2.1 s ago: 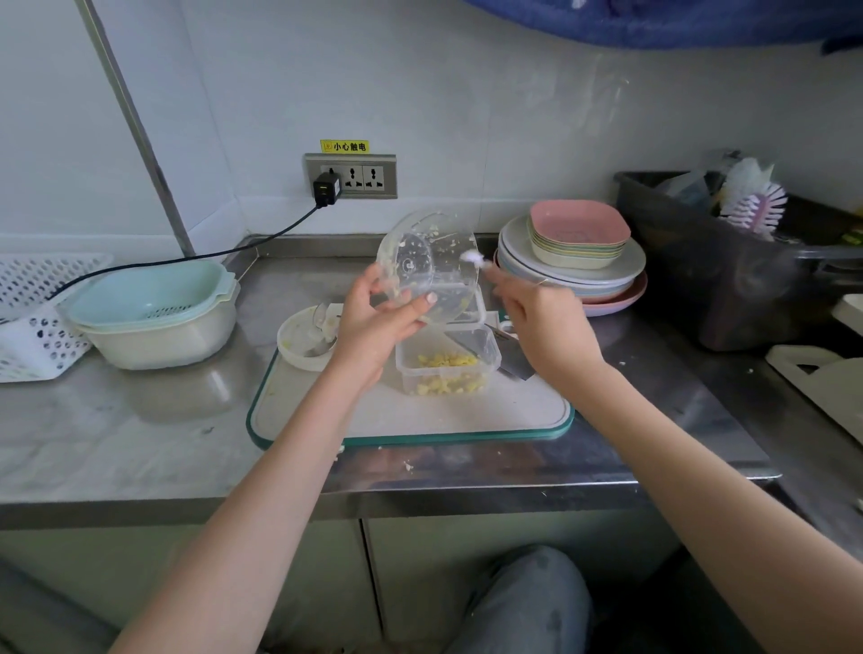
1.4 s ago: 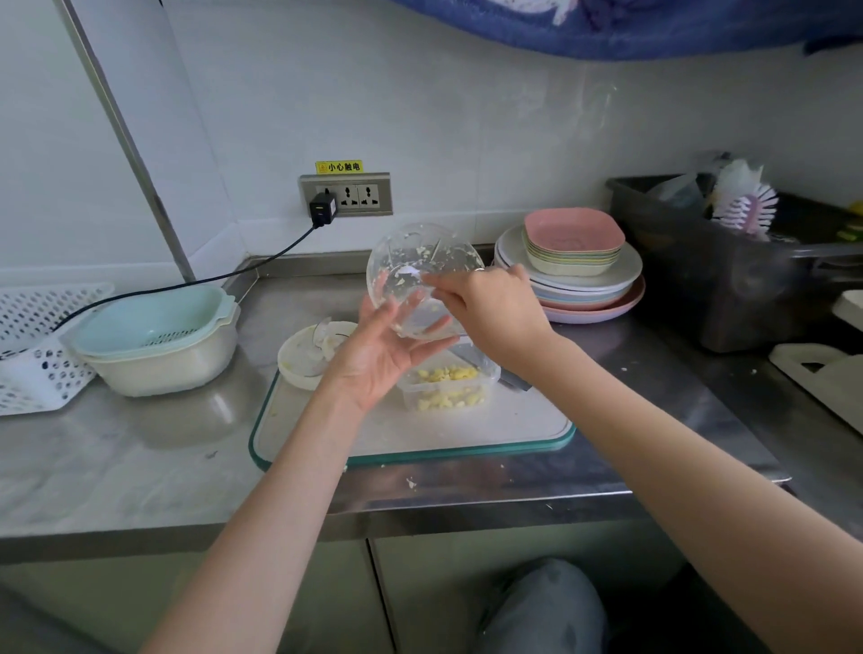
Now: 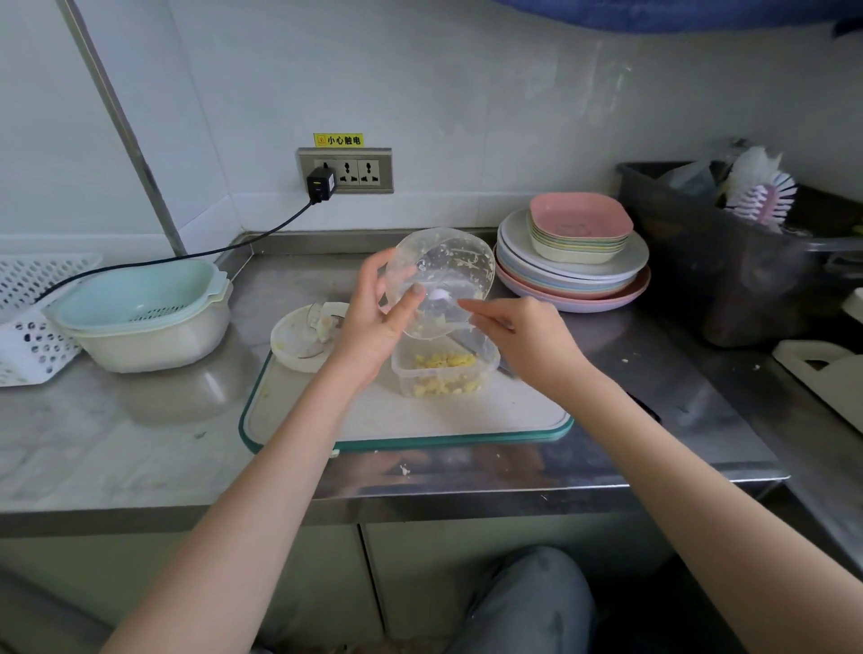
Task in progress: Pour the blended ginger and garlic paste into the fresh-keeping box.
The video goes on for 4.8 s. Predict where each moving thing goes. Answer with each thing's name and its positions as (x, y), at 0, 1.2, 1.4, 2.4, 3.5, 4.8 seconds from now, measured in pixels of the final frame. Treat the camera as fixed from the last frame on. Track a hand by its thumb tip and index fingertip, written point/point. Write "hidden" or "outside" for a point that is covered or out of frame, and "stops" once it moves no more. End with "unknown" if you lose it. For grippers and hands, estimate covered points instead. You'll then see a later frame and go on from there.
small white plastic spoon: (449, 299) (476, 322) (476, 260) (427, 261) (479, 273) (470, 303)
left hand: (424, 281)/(404, 253) (411, 271)/(393, 252) (382, 249)/(395, 261) (375, 253)/(397, 249) (446, 263)/(418, 250) (422, 275)/(401, 250)
right hand: (473, 314)/(457, 298) (493, 336)/(474, 320) (488, 268)/(475, 247) (447, 267)/(431, 257) (516, 295)/(486, 271) (499, 322)/(477, 303)

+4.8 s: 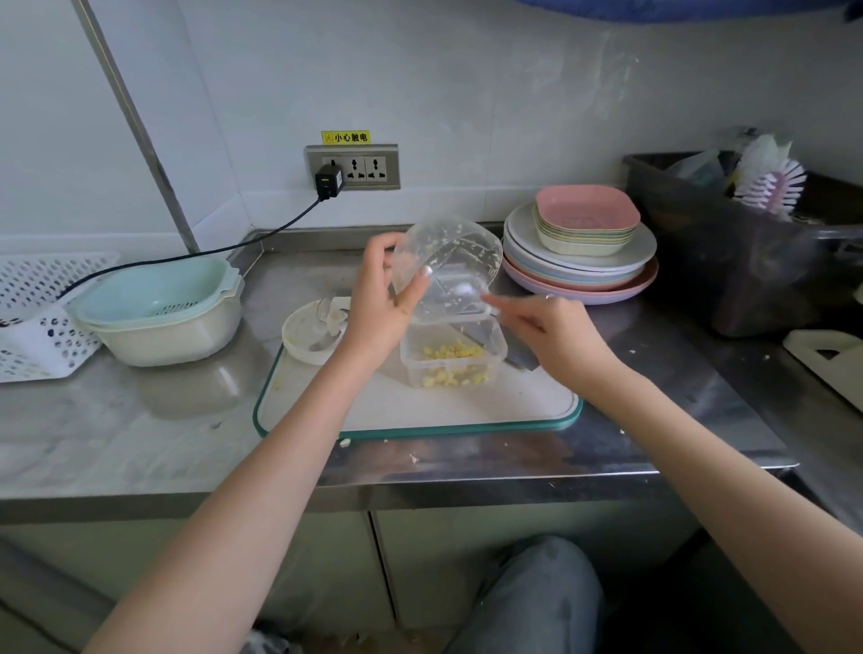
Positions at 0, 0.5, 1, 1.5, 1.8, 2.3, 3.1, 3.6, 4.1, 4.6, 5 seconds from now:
clear round blender bowl: (446, 267) (452, 266) (386, 248) (325, 266) (360, 299) (442, 349) (447, 358) stops
small white plastic spoon: (476, 294) (465, 319) (523, 336) (525, 355) stops
clear food box with hinged lid: (453, 355) (453, 355) (453, 355) (453, 355) (456, 350) (475, 276) (450, 298) (471, 282) (477, 274) (438, 255) (431, 267)
left hand: (429, 268)/(408, 244) (440, 269)/(415, 240) (336, 243)/(339, 244) (277, 256)/(300, 267) (303, 280)/(329, 306) (391, 310)/(381, 336) (464, 295)/(425, 220) (491, 304)/(435, 242) (481, 267)/(455, 238) (394, 252)/(394, 186) (349, 296)/(345, 263)
right hand: (506, 314)/(484, 295) (486, 319)/(473, 315) (540, 321)/(538, 333) (492, 289)/(501, 315) (481, 301)/(491, 271) (536, 250)/(547, 219) (477, 272)/(478, 257) (479, 259)/(486, 235) (478, 249)/(488, 235) (426, 261)/(454, 228) (419, 245)/(436, 238)

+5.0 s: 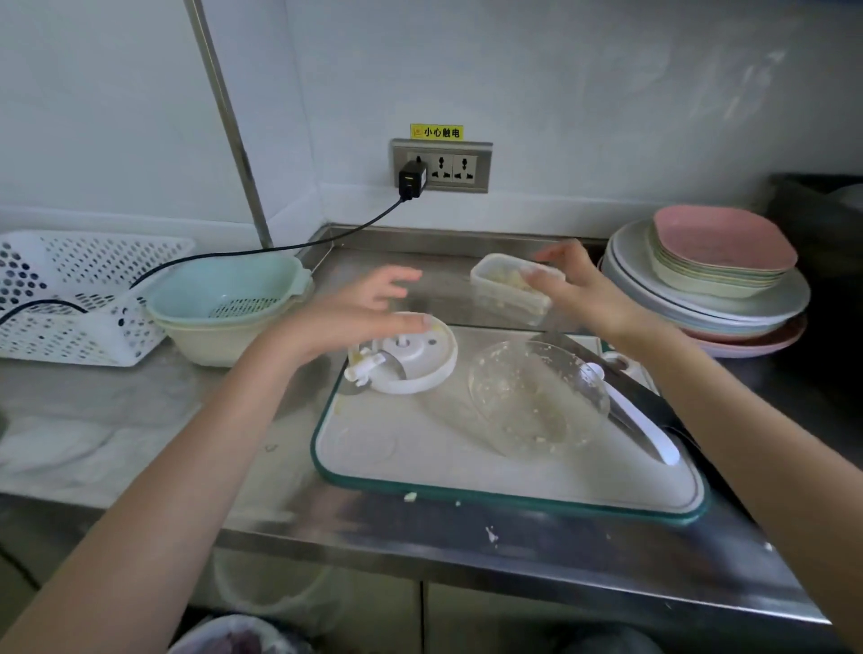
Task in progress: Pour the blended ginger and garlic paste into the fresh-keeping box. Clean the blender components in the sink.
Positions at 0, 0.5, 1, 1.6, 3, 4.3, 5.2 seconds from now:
clear round blender bowl: (535, 396) (517, 401) (641, 342) hidden hidden hidden hidden
round white blender lid: (409, 353) (420, 360) (454, 325) hidden hidden hidden hidden
blender blade with white shaft: (367, 368) (362, 372) (385, 332) hidden hidden hidden hidden
left hand: (431, 323)/(428, 280) (449, 408)/(438, 308) (481, 366)/(480, 273) unknown
right hand: (518, 269)/(534, 261) (497, 461)/(489, 322) (594, 380)/(653, 232) unknown

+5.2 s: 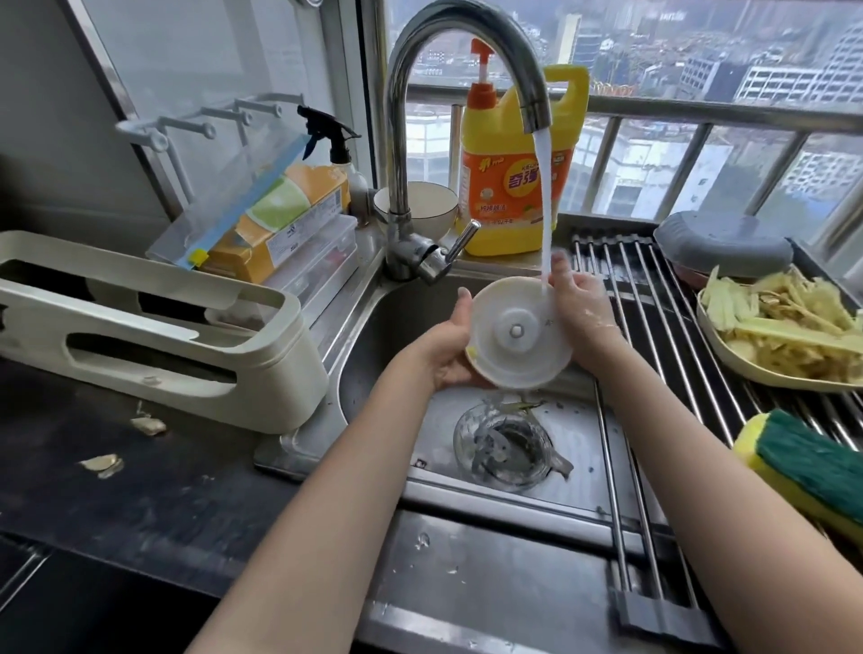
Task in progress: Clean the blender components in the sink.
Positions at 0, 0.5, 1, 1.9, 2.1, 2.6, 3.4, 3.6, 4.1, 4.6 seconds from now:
round white blender lid: (519, 333) (524, 356) (520, 326) (479, 303) (508, 341) (511, 316) (516, 307) (514, 306) (511, 302) (510, 313)
left hand: (465, 295)/(496, 327) (475, 320)/(506, 384) (495, 328)/(497, 318) (452, 286)/(450, 297) (501, 306)/(489, 320) (472, 361)/(488, 335) (468, 302)/(489, 330) (466, 286)/(510, 318) (476, 303)/(509, 327) (485, 291)/(485, 292)
right hand: (556, 249)/(532, 290) (510, 284)/(528, 308) (544, 258)/(553, 265) (520, 318)/(505, 277) (492, 299)/(491, 256) (533, 270)/(521, 257) (535, 260)/(548, 274) (526, 274)/(538, 270) (518, 285)/(540, 266) (525, 265)/(525, 264)

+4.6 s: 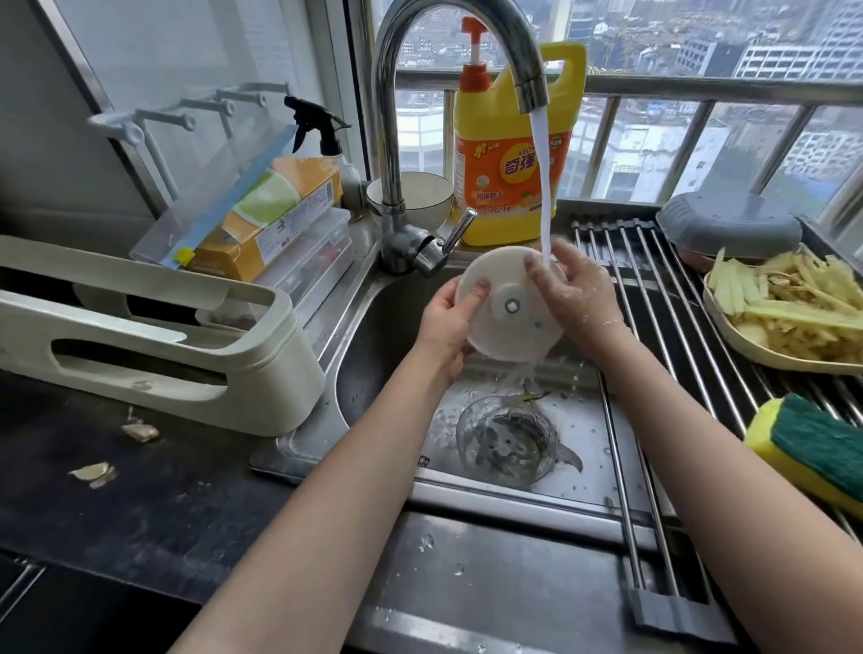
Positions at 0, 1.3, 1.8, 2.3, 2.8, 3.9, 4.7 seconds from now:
round white blender lid: (511, 303) (499, 294) (536, 261) (508, 268) (664, 262) (619, 282) (619, 282)
blender blade with white shaft: (498, 441) (498, 441) (498, 441) (498, 441) (498, 441) (515, 347) (525, 310)
left hand: (484, 282)/(484, 283) (471, 268)/(520, 277) (494, 276)/(497, 279) (504, 269)/(549, 280) (507, 363)/(521, 358) (433, 332)/(449, 346) (524, 307)/(517, 308)
right hand: (524, 253)/(524, 252) (502, 259)/(480, 260) (579, 218)/(517, 232) (483, 286)/(495, 225) (573, 280)/(597, 235) (512, 334)/(521, 338) (570, 305)/(534, 306)

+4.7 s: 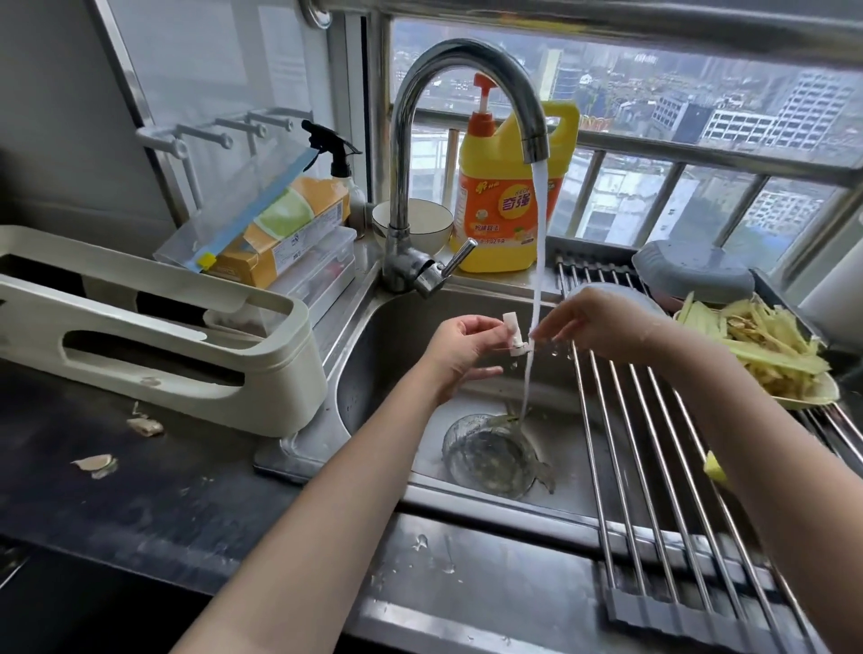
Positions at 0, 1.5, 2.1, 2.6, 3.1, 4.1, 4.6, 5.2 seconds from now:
clear round blender bowl: (489, 454) (489, 454) (489, 454) (481, 459) (502, 324) (530, 312) (568, 315) (537, 354)
blender blade with white shaft: (515, 334) (551, 314) (627, 371) stops
left hand: (515, 331)/(508, 332) (473, 372)/(473, 363) (445, 380)/(465, 367) (433, 370)/(447, 348) (458, 306)/(448, 329) (516, 351)/(518, 315) (511, 277)/(511, 284) (519, 317)/(523, 296)
right hand: (557, 332)/(525, 330) (555, 296)/(566, 300) (587, 319)/(580, 310) (485, 437)/(484, 428) (532, 319)/(534, 294) (558, 266)/(575, 262) (621, 288)/(607, 297) (577, 303)/(578, 313)

